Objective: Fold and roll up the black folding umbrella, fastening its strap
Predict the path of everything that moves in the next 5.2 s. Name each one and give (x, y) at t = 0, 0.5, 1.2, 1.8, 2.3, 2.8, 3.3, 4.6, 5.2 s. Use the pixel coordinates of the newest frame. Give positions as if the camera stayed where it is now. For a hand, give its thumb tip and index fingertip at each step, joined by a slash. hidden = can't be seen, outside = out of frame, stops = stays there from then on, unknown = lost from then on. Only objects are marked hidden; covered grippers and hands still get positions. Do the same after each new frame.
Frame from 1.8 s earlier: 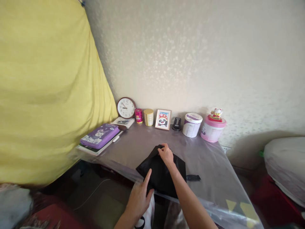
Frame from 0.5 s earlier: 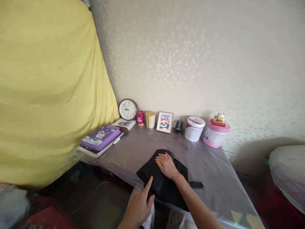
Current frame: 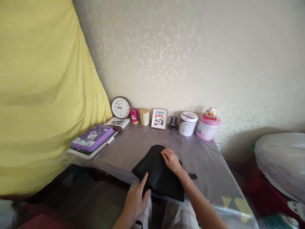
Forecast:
right hand: (165, 152)/(162, 150) (183, 161)/(181, 162) (175, 160)/(173, 162) (157, 152)/(158, 150) (155, 157)/(151, 156) (157, 149)/(154, 148) (157, 156)/(154, 153) (178, 161)/(176, 163) (177, 161)/(176, 165)

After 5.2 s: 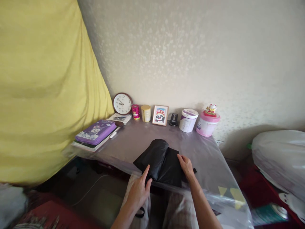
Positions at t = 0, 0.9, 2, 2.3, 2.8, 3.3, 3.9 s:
left hand: (149, 179)/(148, 165) (150, 176)/(147, 166) (150, 178)/(145, 167) (148, 180)/(141, 163) (149, 180)/(147, 165) stops
right hand: (178, 154)/(176, 159) (177, 154)/(177, 160) (159, 144)/(158, 143) (157, 149)/(156, 145) (157, 157)/(151, 157) (157, 147)/(153, 146) (169, 143)/(167, 141)

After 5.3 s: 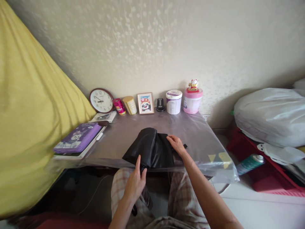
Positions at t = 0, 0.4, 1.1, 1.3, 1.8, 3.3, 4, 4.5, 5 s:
right hand: (167, 137)/(166, 138) (165, 137)/(167, 135) (165, 138)/(166, 139) (162, 136)/(164, 140) (166, 140)/(166, 142) (147, 136)/(145, 134) (145, 144)/(141, 143) (160, 126)/(157, 126) (147, 155)/(142, 152)

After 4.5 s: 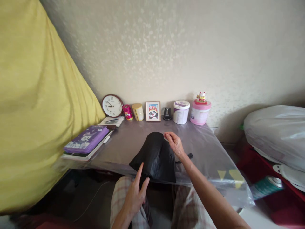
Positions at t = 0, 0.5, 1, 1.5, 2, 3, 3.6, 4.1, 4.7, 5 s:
left hand: (148, 177)/(142, 164) (147, 176)/(142, 166) (147, 176)/(143, 167) (150, 179)/(146, 166) (150, 180)/(144, 164) (150, 179)/(148, 165) stops
right hand: (167, 135)/(164, 134) (153, 163)/(148, 160) (154, 145)/(150, 143) (157, 137)/(154, 136) (155, 141)/(152, 141) (179, 146)/(176, 145) (176, 145)/(174, 148) (168, 144)/(168, 149) (169, 145)/(170, 151) (168, 147)/(170, 152)

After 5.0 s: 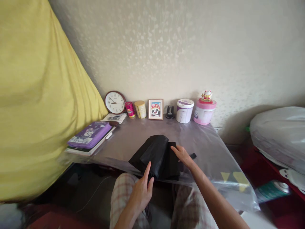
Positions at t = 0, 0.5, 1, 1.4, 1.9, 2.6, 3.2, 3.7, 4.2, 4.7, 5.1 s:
right hand: (171, 147)/(172, 152) (173, 147)/(175, 152) (169, 139)/(170, 143) (162, 139)/(161, 138) (156, 152)/(153, 146) (156, 155)/(153, 153) (161, 146)/(157, 145) (182, 147)/(178, 145) (179, 149)/(177, 147) (177, 149)/(175, 148) (175, 147)/(175, 150)

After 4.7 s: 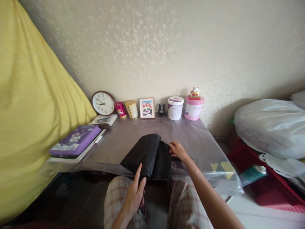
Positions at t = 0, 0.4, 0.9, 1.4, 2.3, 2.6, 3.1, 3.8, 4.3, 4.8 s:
left hand: (146, 176)/(140, 166) (143, 175)/(138, 166) (142, 174)/(137, 165) (141, 174)/(137, 166) (136, 171)/(140, 174) (137, 171)/(142, 171) (141, 173)/(137, 164) stops
right hand: (169, 146)/(168, 144) (168, 144)/(167, 147) (166, 143)/(165, 146) (165, 143)/(165, 146) (167, 142)/(167, 146) (166, 142)/(166, 145) (167, 142)/(165, 146) (165, 145)/(165, 149) (167, 146)/(164, 143) (157, 164)/(155, 163)

